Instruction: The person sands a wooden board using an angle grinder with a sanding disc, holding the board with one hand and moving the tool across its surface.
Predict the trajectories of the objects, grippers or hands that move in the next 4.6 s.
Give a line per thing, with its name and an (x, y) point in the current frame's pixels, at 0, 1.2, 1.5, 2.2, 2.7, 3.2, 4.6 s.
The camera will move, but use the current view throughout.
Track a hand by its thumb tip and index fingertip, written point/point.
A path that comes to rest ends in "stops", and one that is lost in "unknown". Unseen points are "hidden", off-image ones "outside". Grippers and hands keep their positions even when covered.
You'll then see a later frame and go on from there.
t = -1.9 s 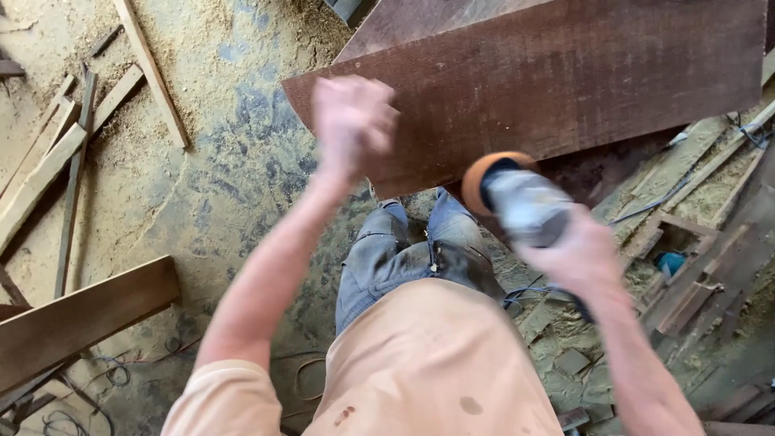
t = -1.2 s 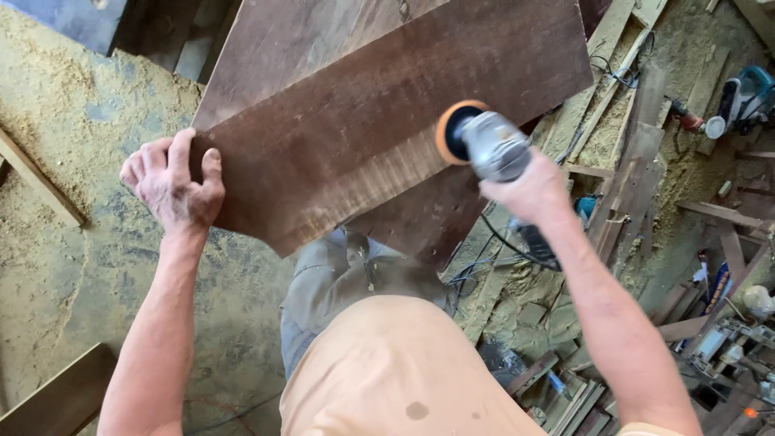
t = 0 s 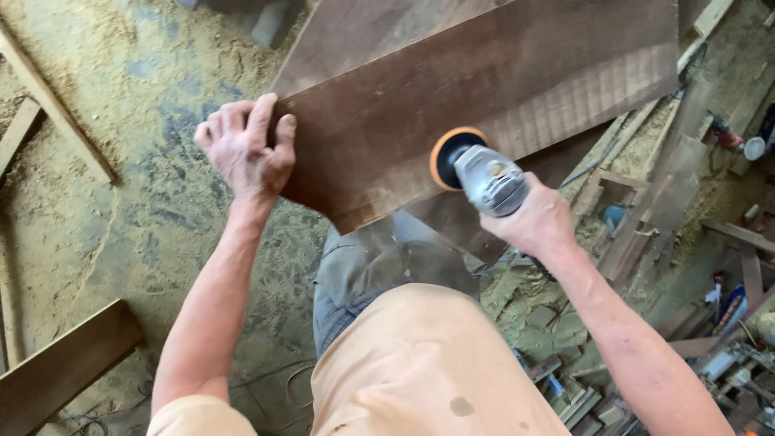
angle grinder with orange sanding disc: (494, 188) (467, 162) (578, 115) (698, 9) (467, 72) (652, 7) outside
long brown wooden board: (466, 99) (460, 96) (468, 91) (487, 80) (467, 95) (467, 78) (474, 49)
right hand: (479, 214)/(511, 194) (455, 199)/(488, 178) (549, 140)/(576, 126) (665, 38)/(678, 24) (465, 112)/(495, 89) (624, 39)/(638, 30) (589, 27)/(616, 10)

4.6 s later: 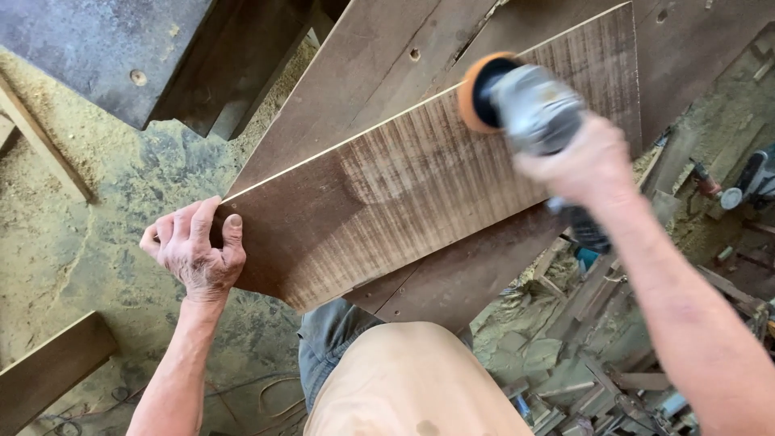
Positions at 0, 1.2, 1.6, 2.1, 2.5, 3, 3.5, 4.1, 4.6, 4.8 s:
angle grinder with orange sanding disc: (541, 127) (382, 228) (605, 183) (653, 170) (580, 183) (369, 222) (422, 212) (479, 203) (530, 200) (555, 194)
long brown wooden board: (418, 176) (406, 226) (406, 220) (418, 221) (412, 222) (403, 237) (399, 234) (402, 232) stops
left hand: (240, 216)/(221, 200) (240, 218)/(219, 211) (244, 219)/(224, 213) (240, 218)/(226, 211) (236, 216)/(225, 211) (222, 220)/(222, 214) (232, 222)/(220, 214) stops
right hand: (531, 163)/(561, 144) (380, 264)/(414, 236) (571, 212)/(589, 200) (622, 184)/(632, 179) (553, 210)/(566, 194) (365, 262)/(399, 232) (408, 249)/(441, 224) (458, 232)/(484, 214) (498, 221)/(523, 207) (522, 212)/(545, 199)

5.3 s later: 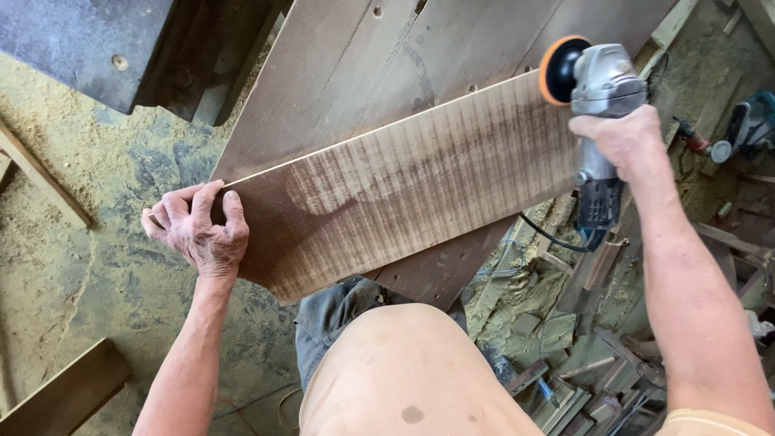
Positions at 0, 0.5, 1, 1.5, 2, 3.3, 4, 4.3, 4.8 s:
angle grinder with orange sanding disc: (603, 109) (625, 112) (478, 169) (466, 179) (621, 129) (502, 204) (616, 173) (629, 170) (577, 191)
long brown wooden board: (406, 182) (409, 179) (396, 185) (390, 186) (397, 183) (395, 184) (401, 178) (405, 174) (407, 171)
right hand: (577, 131)/(587, 119) (599, 129)/(605, 128) (453, 209)/(479, 191) (446, 215)/(476, 197) (594, 148)/(601, 139) (473, 234)/(499, 220) (591, 190)/(600, 184) (603, 185)/(612, 176) (555, 213)/(565, 203)

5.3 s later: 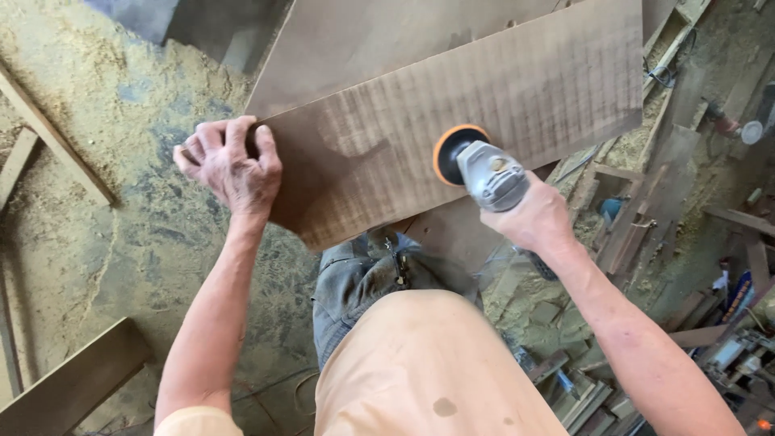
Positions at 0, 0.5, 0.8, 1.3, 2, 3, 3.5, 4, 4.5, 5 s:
angle grinder with orange sanding disc: (495, 182) (444, 210) (583, 162) (679, 131) (625, 161) (455, 224) (559, 193) (620, 169) (660, 151) (676, 137)
right hand: (477, 208)/(506, 189) (444, 236)/(470, 217) (561, 195)/(576, 186) (652, 148)/(658, 144) (599, 180)/(608, 173) (452, 256)/(476, 226) (536, 215)/(555, 210) (596, 192)/(605, 182) (631, 170)/(640, 160) (648, 152)/(655, 144)

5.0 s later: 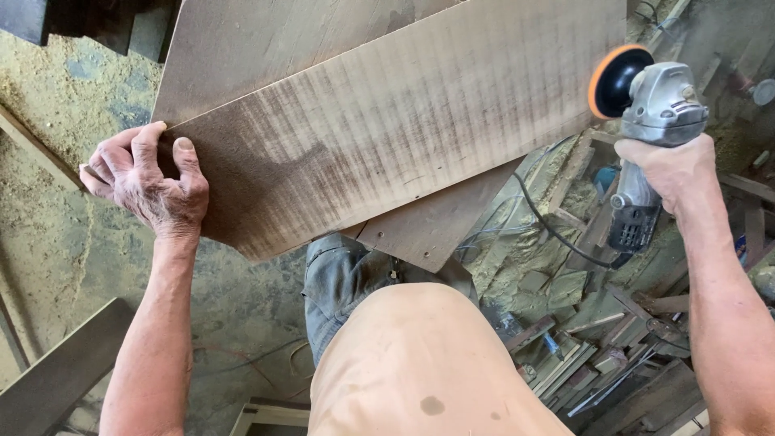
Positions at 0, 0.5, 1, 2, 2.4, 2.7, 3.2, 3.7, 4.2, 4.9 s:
angle grinder with orange sanding disc: (654, 131) (558, 148) (436, 181) (508, 130) (600, 103) (655, 67) (624, 54) (467, 98) (323, 155) (576, 25)
long brown wooden board: (387, 119) (380, 126) (363, 131) (370, 126) (369, 125) (374, 123) (372, 121) (362, 132) (346, 140) (368, 124)
left hand: (181, 142)/(168, 128) (182, 138)/(166, 128) (178, 138)/(163, 130) (179, 137)/(166, 127) (179, 139)/(166, 130) (177, 140)/(165, 130) (179, 139)/(168, 127) (181, 144)/(161, 131) (162, 147)/(153, 133) (184, 139)/(163, 132)
right hand: (621, 147)/(631, 138) (533, 178)/(551, 160) (423, 217)/(453, 175) (485, 165)/(506, 149) (572, 132)/(584, 115) (618, 96)/(632, 76) (591, 87)/(602, 67) (437, 140)/(467, 115) (325, 195)/(359, 157) (544, 67)/(561, 48)

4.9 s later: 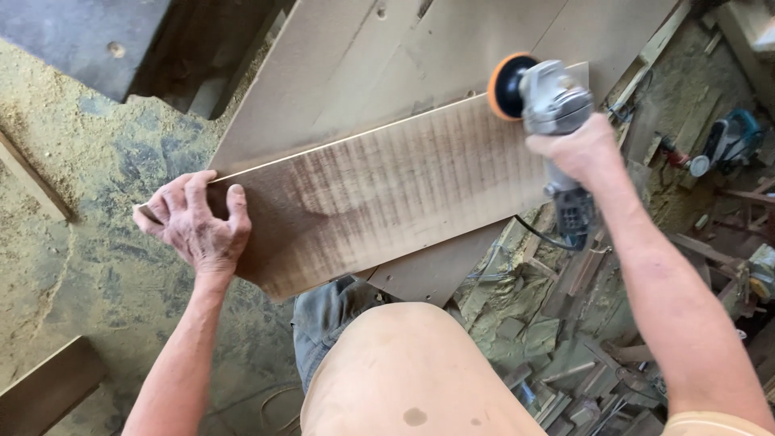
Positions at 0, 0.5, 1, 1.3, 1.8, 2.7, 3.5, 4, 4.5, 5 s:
angle grinder with orange sanding disc: (557, 121) (620, 103) (627, 122) (601, 130) (540, 154) (451, 187) (384, 227) (514, 188) (597, 159) (601, 167)
long brown wooden board: (390, 182) (404, 175) (409, 173) (400, 175) (393, 181) (382, 193) (384, 195) (393, 182) (402, 172) (406, 174)
left hand: (233, 186)/(214, 179) (231, 186)/(214, 177) (231, 185)/(216, 179) (231, 183)/(216, 179) (234, 185)/(217, 179) (218, 188)/(212, 179) stops
right hand: (534, 149)/(545, 135) (595, 126)/(602, 112) (600, 141)/(608, 131) (578, 156)/(588, 142) (518, 176)/(527, 171) (430, 217)/(454, 195) (378, 262)/(407, 239) (493, 215)/(512, 203) (576, 182)/(583, 167) (577, 185)/(586, 173)

